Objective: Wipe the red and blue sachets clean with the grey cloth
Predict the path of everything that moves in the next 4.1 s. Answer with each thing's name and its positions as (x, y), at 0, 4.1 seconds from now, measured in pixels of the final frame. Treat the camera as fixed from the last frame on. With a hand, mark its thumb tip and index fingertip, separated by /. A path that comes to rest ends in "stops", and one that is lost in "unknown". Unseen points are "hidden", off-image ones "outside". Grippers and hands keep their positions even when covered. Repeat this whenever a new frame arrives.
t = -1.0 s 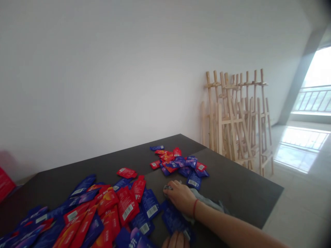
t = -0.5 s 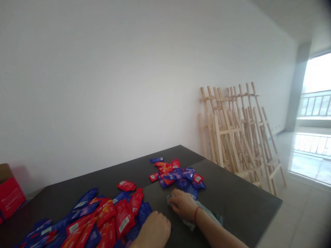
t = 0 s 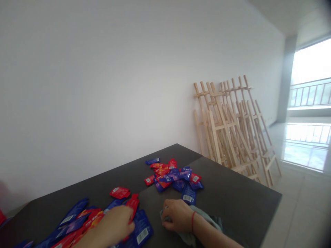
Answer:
grey cloth: (199, 222) (226, 235)
right hand: (164, 226)/(163, 222) outside

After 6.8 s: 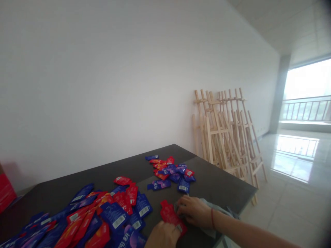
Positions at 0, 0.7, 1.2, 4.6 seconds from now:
grey cloth: (209, 214) (205, 204) (206, 204) (199, 215)
left hand: (174, 241)/(178, 239) (133, 203)/(134, 214) (113, 200)/(117, 207) (173, 231)/(177, 233)
right hand: (188, 220)/(178, 218) (180, 198)/(174, 194) (181, 199)/(174, 194) (178, 198)/(174, 196)

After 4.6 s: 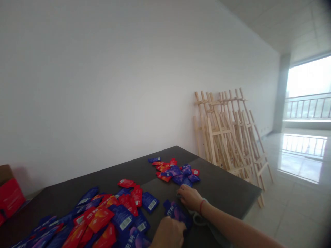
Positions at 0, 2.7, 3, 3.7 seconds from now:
grey cloth: (203, 216) (208, 220) (206, 213) (205, 213)
blue sachet: (177, 214) hidden (181, 218) (174, 204)
right hand: (182, 200)/(177, 198) (187, 220)/(178, 217) (182, 204)/(175, 200) (182, 200)/(175, 196)

